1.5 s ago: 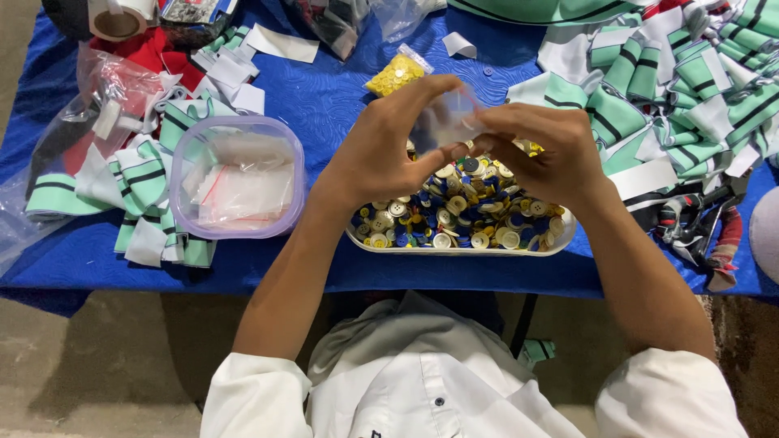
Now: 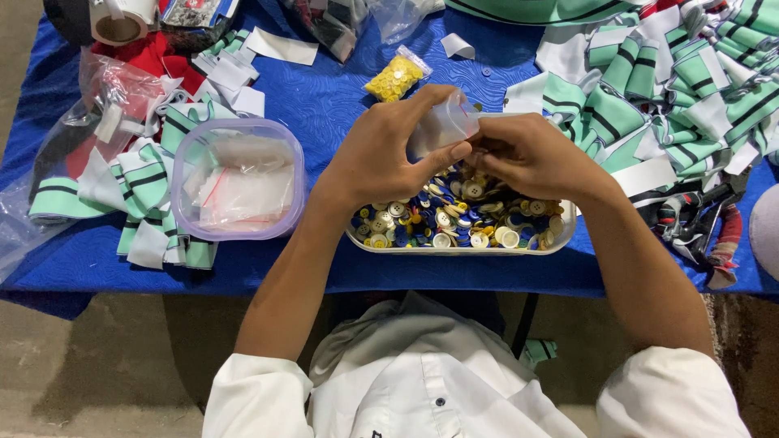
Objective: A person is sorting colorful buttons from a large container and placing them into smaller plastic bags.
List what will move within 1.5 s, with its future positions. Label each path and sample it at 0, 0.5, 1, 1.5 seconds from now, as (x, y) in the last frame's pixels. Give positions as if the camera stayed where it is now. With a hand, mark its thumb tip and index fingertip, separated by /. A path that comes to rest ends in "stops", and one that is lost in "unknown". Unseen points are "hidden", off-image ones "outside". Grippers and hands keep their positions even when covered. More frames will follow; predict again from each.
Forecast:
left hand: (468, 152)/(459, 97) (468, 153)/(450, 117) stops
right hand: (468, 161)/(457, 153) (476, 144)/(466, 149) (470, 164)/(463, 155) (469, 158)/(452, 137)

